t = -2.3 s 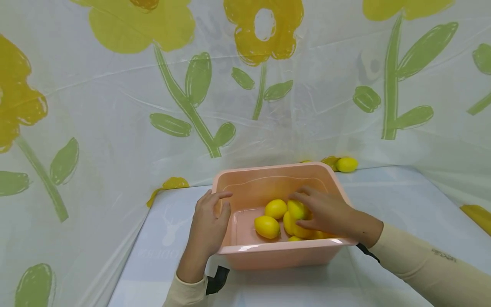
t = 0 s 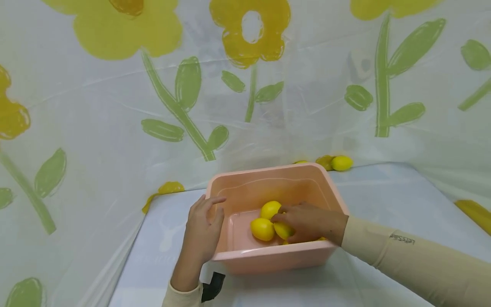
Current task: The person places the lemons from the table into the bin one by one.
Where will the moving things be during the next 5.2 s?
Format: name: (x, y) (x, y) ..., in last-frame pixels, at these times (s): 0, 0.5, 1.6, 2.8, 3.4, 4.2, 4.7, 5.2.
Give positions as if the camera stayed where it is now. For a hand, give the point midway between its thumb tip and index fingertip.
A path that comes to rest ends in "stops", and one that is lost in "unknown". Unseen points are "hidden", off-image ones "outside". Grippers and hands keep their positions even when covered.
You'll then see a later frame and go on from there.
right hand: (277, 234) (278, 225) (352, 191) (342, 167) (339, 166) (341, 163) (343, 166) (344, 169)

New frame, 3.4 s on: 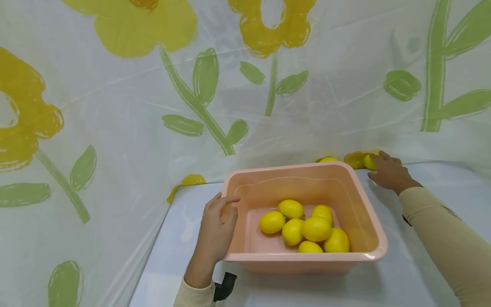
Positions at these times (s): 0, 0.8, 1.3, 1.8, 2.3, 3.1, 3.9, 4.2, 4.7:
yellow lemon: (373, 161) (374, 161) (378, 165) (379, 168) (381, 171) (392, 179) (364, 188) (334, 194) (311, 211)
right hand: (373, 165) (375, 162) (377, 165) (379, 169) (382, 171) (389, 177) (359, 185) (332, 191) (307, 211)

